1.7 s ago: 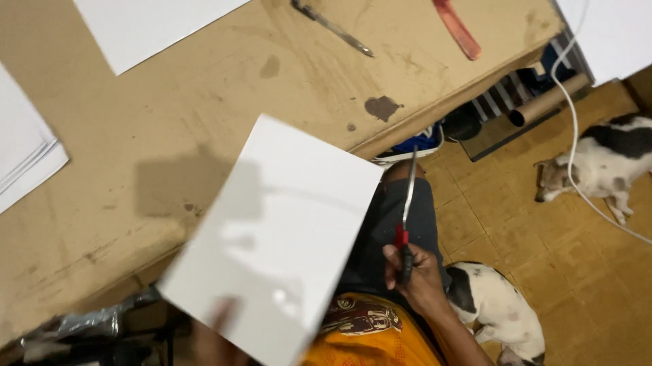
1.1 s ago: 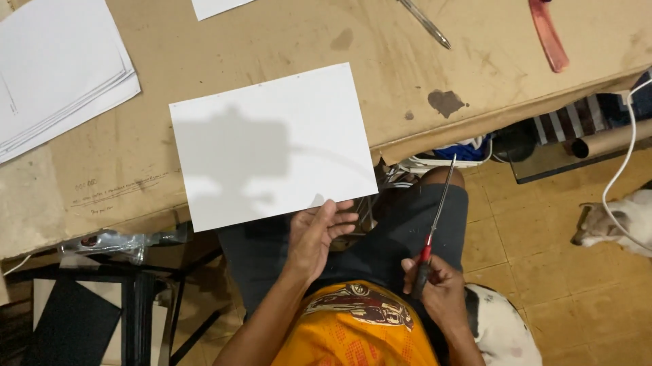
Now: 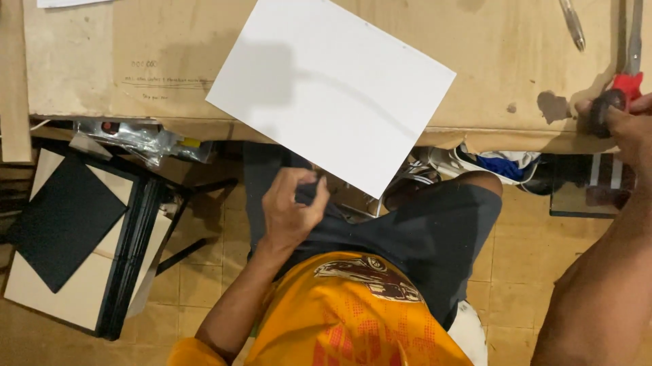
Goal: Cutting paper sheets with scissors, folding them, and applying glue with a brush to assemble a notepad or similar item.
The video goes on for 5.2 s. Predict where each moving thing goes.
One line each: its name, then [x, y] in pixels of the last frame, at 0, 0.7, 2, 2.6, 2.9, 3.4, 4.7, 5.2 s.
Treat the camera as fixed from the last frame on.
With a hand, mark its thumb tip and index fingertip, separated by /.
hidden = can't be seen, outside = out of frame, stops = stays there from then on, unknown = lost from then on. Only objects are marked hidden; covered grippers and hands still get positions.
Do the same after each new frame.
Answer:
red-handled scissors: [629, 76] [646, 67] [646, 74] stops
white paper sheet: [331, 91] [463, 32] [365, 60] stops
white paper sheet: outside outside outside outside outside outside [440, 6] [395, 21]
left hand: [324, 180]/[314, 179] [420, 54]/[446, 18] outside outside [312, 53]/[299, 9] outside outside/[319, 7] outside/[319, 18]
right hand: [585, 102]/[632, 108] [629, 103]/[638, 108] outside outside outside outside [553, 28]/[547, 20] [513, 51]/[511, 44]

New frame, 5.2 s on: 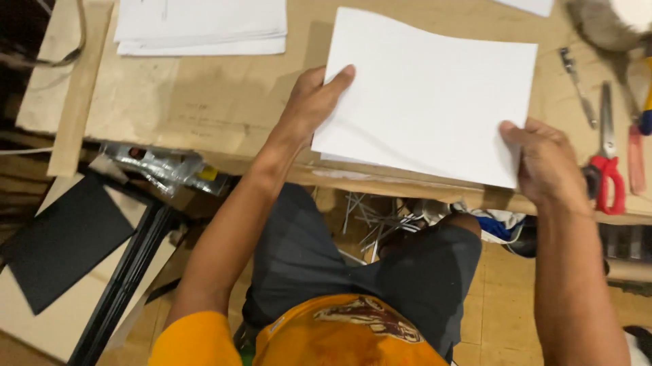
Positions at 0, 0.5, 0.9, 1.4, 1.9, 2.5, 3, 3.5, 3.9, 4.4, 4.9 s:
white paper sheet: [426, 102] [411, 93] [407, 103] [407, 104] [410, 104] [415, 107] stops
left hand: [352, 68]/[355, 87] [339, 75]/[328, 76] [344, 90]/[334, 89] [350, 90]/[342, 89] [356, 89]/[347, 87] [353, 90]/[343, 93] [354, 89]/[336, 96] [351, 93]/[341, 94] stops
right hand: [501, 127]/[499, 122] [491, 126]/[499, 114] [488, 139]/[498, 123] [481, 141]/[492, 126] [485, 140]/[492, 133] [484, 186]/[489, 167] [488, 191]/[484, 175] [493, 182]/[495, 168] [490, 187]/[489, 171] [487, 192]/[482, 175] [487, 195]/[482, 174]

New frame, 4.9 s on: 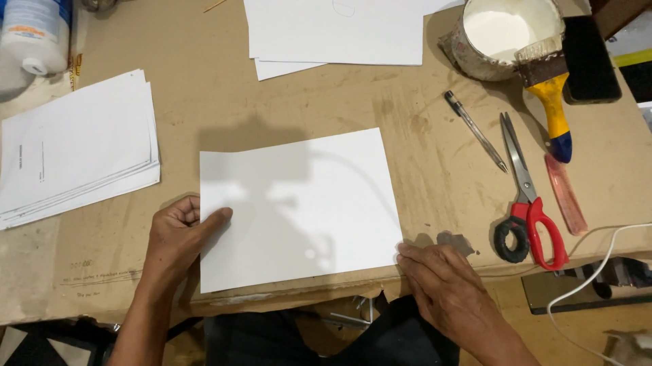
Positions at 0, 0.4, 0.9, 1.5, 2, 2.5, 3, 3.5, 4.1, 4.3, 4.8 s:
white paper sheet: [297, 210] [308, 203] [319, 196] [318, 194] [317, 196] [303, 201] stops
left hand: [228, 211]/[218, 218] [227, 212]/[222, 207] [239, 208]/[211, 216] [240, 210]/[212, 216] [230, 215]/[226, 198] [243, 331]/[222, 291] [272, 324]/[259, 280] [279, 320]/[244, 276] [267, 324]/[235, 272] [253, 332]/[214, 287] [277, 324]/[249, 279]
right hand: [414, 275]/[397, 257] [412, 270]/[403, 261] [414, 260]/[410, 249] [416, 260]/[412, 247] [419, 262]/[413, 247] [414, 265]/[408, 252] [259, 312]/[261, 274] [394, 284]/[392, 257] [376, 292]/[386, 265] [394, 277]/[397, 260] [347, 299]/[336, 287]

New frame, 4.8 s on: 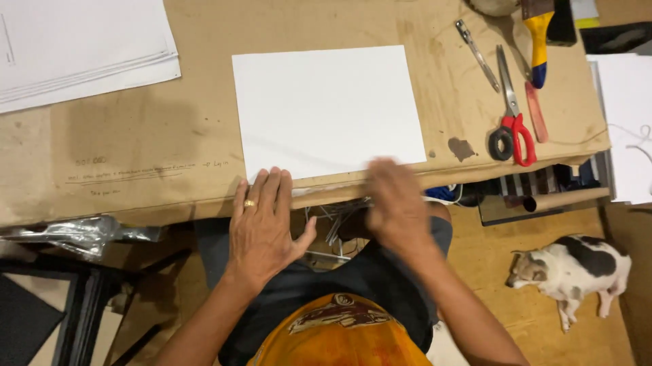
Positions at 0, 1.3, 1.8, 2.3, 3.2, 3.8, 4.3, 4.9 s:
red-handled scissors: [510, 116] [510, 116] [510, 116] [510, 116] [510, 116] [513, 116] [477, 243] [440, 301]
white paper sheet: hidden hidden hidden hidden hidden hidden [353, 160] [381, 165]
white paper sheet: [327, 112] [327, 112] [332, 130] [333, 125] [362, 140] [296, 84] hidden hidden
left hand: [312, 218]/[288, 175] [337, 200]/[314, 169] [340, 196]/[342, 171] [347, 180]/[350, 177] [240, 195]/[237, 186] [246, 137]/[220, 198] [365, 219]/[368, 219] [447, 234]/[432, 221]
right hand: [375, 194]/[363, 186] [502, 151]/[506, 141] [390, 198]/[390, 177] [382, 180]/[373, 177] [409, 192]/[402, 186] [514, 135]/[522, 137] [455, 264]/[459, 260] [433, 326]/[413, 327]

